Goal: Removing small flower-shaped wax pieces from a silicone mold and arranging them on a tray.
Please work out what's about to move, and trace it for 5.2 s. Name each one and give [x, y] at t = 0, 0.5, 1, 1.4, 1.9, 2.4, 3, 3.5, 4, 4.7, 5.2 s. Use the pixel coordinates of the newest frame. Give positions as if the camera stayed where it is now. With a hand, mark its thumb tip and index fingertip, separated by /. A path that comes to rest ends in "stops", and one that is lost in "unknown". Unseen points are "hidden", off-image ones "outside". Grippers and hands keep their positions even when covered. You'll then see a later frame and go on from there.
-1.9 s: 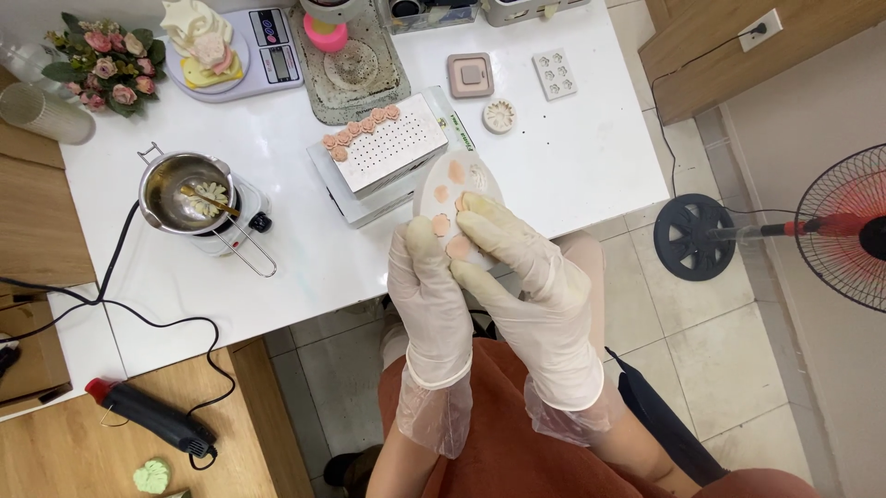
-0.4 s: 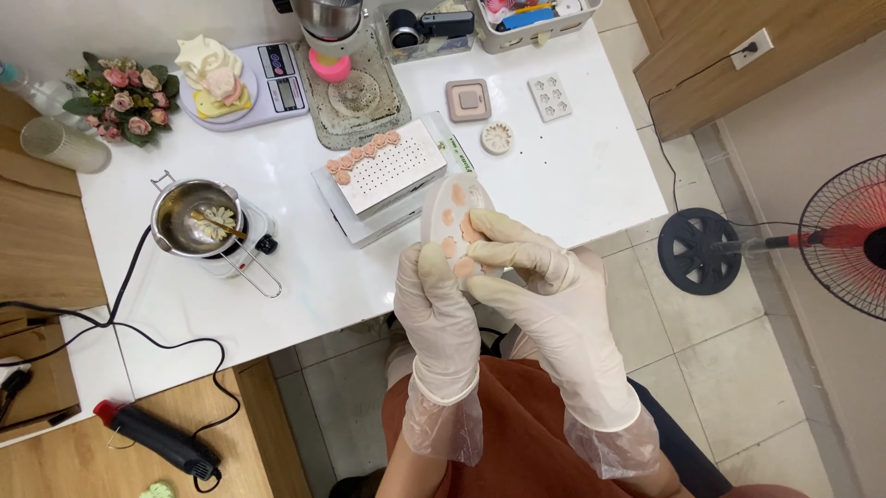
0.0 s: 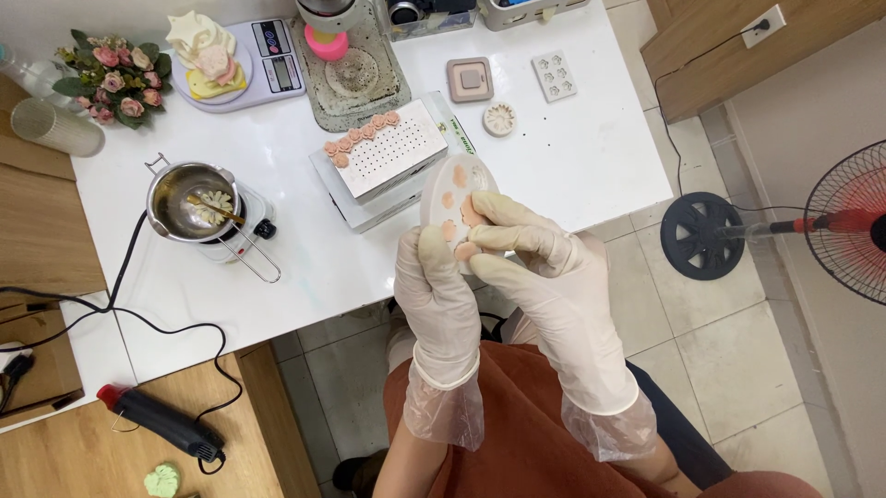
round white silicone mold: [458, 210] [465, 203] [468, 217] [453, 209] [448, 207] [436, 206] [343, 293] [343, 293] [343, 295] [345, 289] [399, 237]
small pink wax flower: [467, 250] [458, 241] [476, 247] [469, 239] [460, 245] [450, 249] [358, 172] [354, 171] stops
larger pink wax flower: hidden hidden [501, 217] [489, 207] [481, 206] [470, 205] [368, 285] [368, 285] [366, 285] [370, 280] [428, 234]
tiny pink wax flower: [458, 176] [454, 171] [453, 183] [436, 175] [431, 174] [419, 177] [326, 273] [326, 273] [326, 276] [328, 269] [381, 211]
left hand: [433, 241]/[448, 235] [420, 227]/[445, 205] [419, 231]/[446, 209] [397, 226]/[422, 197] [398, 227]/[420, 204] [388, 225]/[414, 204] [305, 314]/[325, 297] [304, 311]/[327, 294] [304, 314]/[328, 299] [307, 306]/[332, 291] [352, 263]/[375, 244]
right hand: [481, 264]/[483, 235] [460, 259]/[474, 214] [471, 256]/[490, 235] [477, 272]/[492, 231] [456, 267]/[466, 225] [446, 265]/[451, 234] [360, 177]/[358, 160] [374, 183]/[371, 168] [360, 181]/[356, 163] [362, 179]/[358, 160] [421, 212]/[415, 185]

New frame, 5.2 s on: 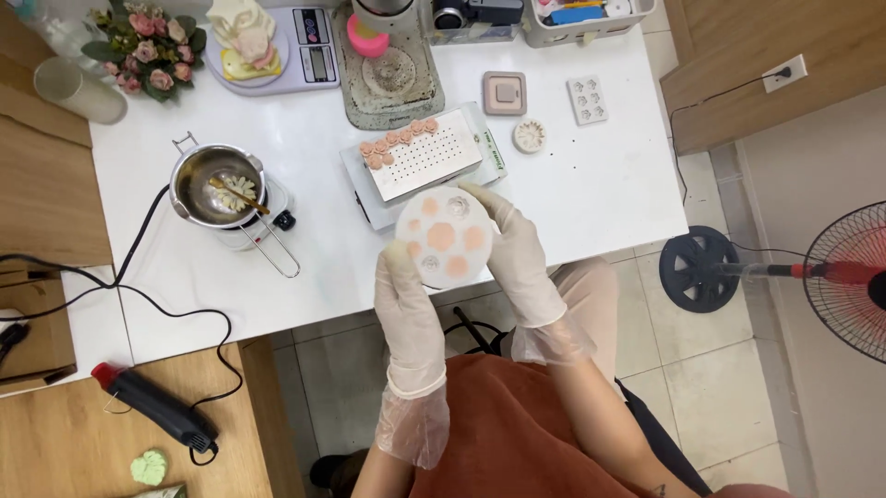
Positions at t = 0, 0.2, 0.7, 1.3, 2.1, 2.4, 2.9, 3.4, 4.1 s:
round white silicone mold: [443, 237] [464, 267] [402, 292] [414, 269] [588, 276] [583, 242] [583, 268] [564, 264] [553, 280]
larger pink wax flower: [473, 238] [491, 272] [429, 291] [443, 270] [608, 312] [619, 217] [587, 234] [551, 227] [565, 249]
tiny pink wax flower: [429, 206] [455, 237] [390, 264] [403, 240] [576, 243] [567, 264] [552, 297] [535, 300] hidden
left hand: [396, 257]/[418, 240] [416, 276]/[434, 263] [358, 307]/[376, 288] [371, 279]/[388, 263] [547, 229]/[563, 225] [554, 221]/[560, 204] [557, 225]/[564, 224] [508, 228]/[529, 214] [541, 255]/[549, 254]
right hand: [469, 213]/[465, 184] [441, 180]/[433, 158] [417, 179]/[407, 156] [445, 172]/[435, 158] [641, 237]/[603, 211] [690, 235]/[631, 189] [624, 248]/[663, 193] [577, 272]/[635, 217] [549, 268]/[572, 222]

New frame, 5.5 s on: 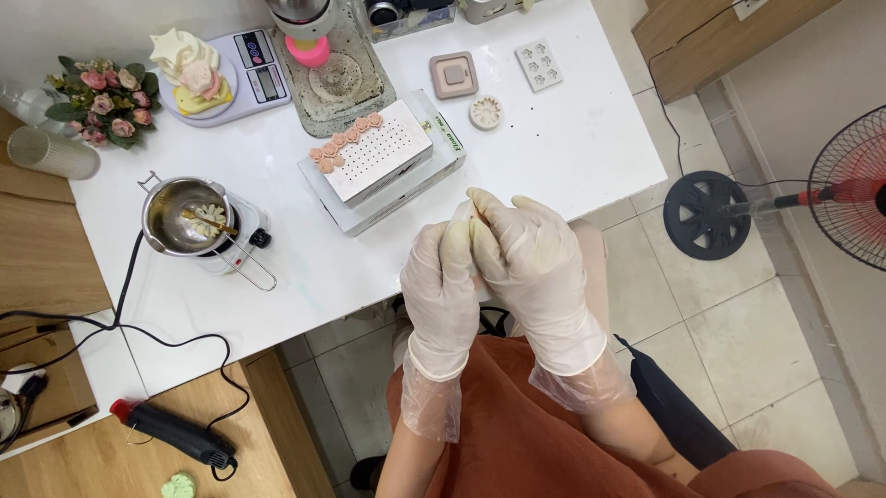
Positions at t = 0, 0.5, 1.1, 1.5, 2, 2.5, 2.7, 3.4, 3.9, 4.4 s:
round white silicone mold: [471, 242] [464, 221] [463, 208] [481, 233] [457, 206] [462, 201] [464, 201] [402, 286] stops
larger pink wax flower: hidden hidden [440, 197] [458, 252] [463, 231] [482, 230] [481, 220] [410, 181] [382, 170] [372, 167]
tiny pink wax flower: hidden hidden [474, 241] [479, 221] [486, 192] [490, 186] [492, 183] [423, 274] stops
left hand: [457, 231]/[468, 234] [459, 215]/[461, 210] [423, 217]/[440, 209] [430, 215]/[456, 209] [426, 224]/[448, 199] [454, 232]/[469, 236] [451, 229]/[469, 228] [375, 300]/[400, 300] stops
right hand: [473, 222]/[476, 191] [471, 206]/[473, 177] [490, 192]/[491, 158] [488, 196]/[479, 153] [467, 254]/[482, 205] [471, 240]/[485, 197] [484, 225]/[490, 195] [413, 167]/[410, 181] [389, 160]/[391, 147] [375, 177]/[385, 163]

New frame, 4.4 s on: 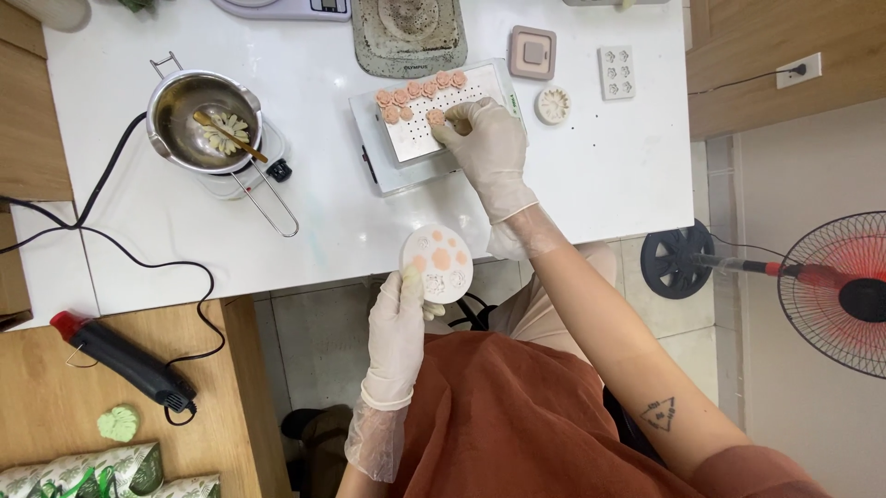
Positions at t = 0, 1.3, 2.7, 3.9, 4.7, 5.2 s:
right hand: [435, 131]/[449, 118] [435, 118]/[447, 114] [421, 123]/[434, 106] [430, 122]/[432, 98] [427, 124]/[443, 116] [425, 120]/[439, 117]

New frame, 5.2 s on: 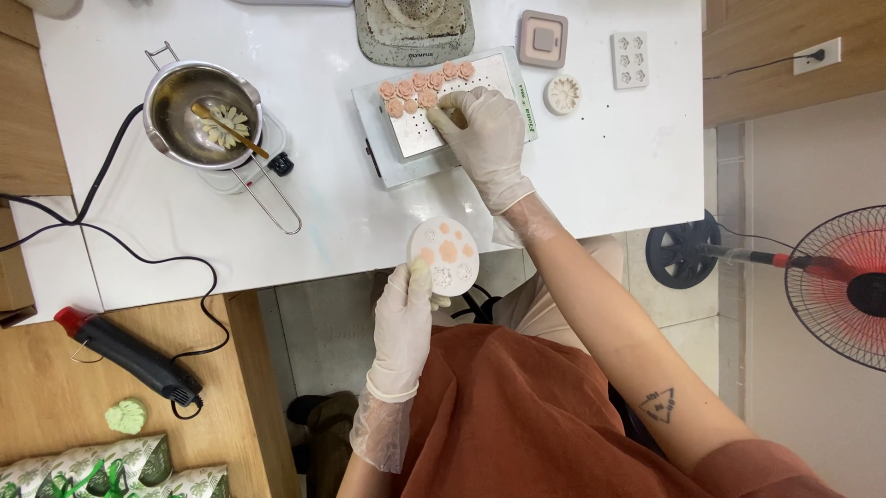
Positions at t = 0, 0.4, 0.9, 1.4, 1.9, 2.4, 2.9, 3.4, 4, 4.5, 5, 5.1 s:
round white silicone mold: [443, 256] [443, 257] [447, 264] [572, 429] [759, 457] [757, 303] [675, 303] [689, 333] [670, 339] [609, 271] [609, 258] [610, 261]
tiny pink wax flower: [468, 250] [468, 251] [471, 261] [543, 263] [650, 267] [826, 273] [722, 272] [693, 304] [669, 253] [652, 218] [663, 202] [672, 211]
left hand: [422, 264]/[439, 272] [422, 264]/[440, 273] [434, 268]/[442, 280] [586, 455]/[539, 452] [735, 494]/[658, 476] [730, 307]/[696, 264] [650, 251]/[656, 229] [659, 280]/[654, 267] [650, 277]/[634, 276] [564, 208]/[574, 195] [567, 200]/[568, 185] [566, 203]/[564, 182]
right hand: [428, 112]/[442, 109] [428, 114]/[441, 107] [449, 119]/[460, 112] [612, 244]/[619, 235] [701, 271]/[681, 248] [849, 287]/[796, 223] [828, 323]/outside [690, 330]/[779, 282] [695, 300]/[742, 273] [679, 214]/[654, 195] [694, 184]/[662, 198] [699, 191]/[666, 199]

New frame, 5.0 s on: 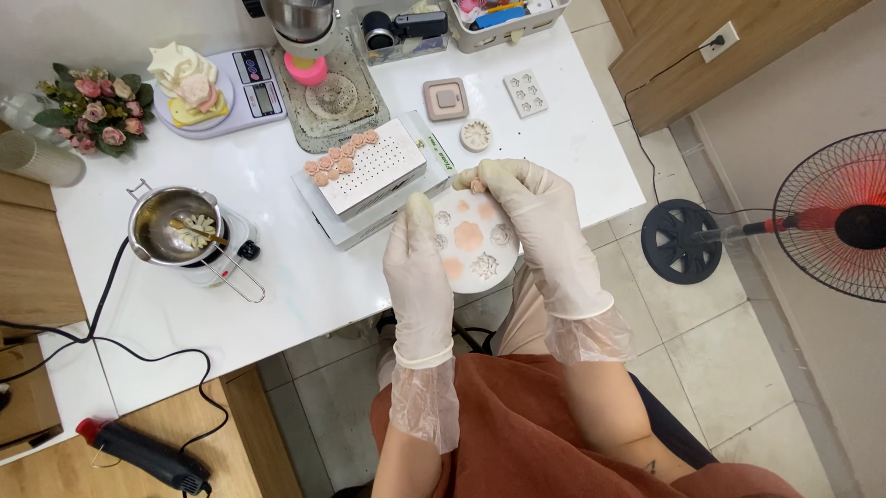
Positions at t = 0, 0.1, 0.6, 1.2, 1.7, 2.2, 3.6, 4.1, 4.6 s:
round white silicone mold: [469, 239] [470, 241] [468, 245] [449, 261] [367, 327] [386, 341] [388, 346] [391, 316] [455, 262]
tiny pink wax flower: [478, 184] [484, 188] [468, 210] [451, 219] [403, 190] [372, 172] [358, 170] stops
left hand: [416, 206]/[434, 199] [415, 208]/[430, 198] [412, 212]/[425, 201] [403, 226]/[416, 217] [318, 306]/[342, 302] [341, 318]/[365, 318] [343, 323]/[363, 319] [336, 301]/[352, 295] [410, 258]/[427, 255]
right hand: [489, 165]/[479, 182] [490, 168]/[479, 181] [482, 183]/[472, 175] [447, 230]/[448, 200] [381, 173]/[384, 165] [376, 185]/[377, 163] [370, 174]/[374, 168] [420, 184]/[420, 185] [479, 243]/[470, 224]

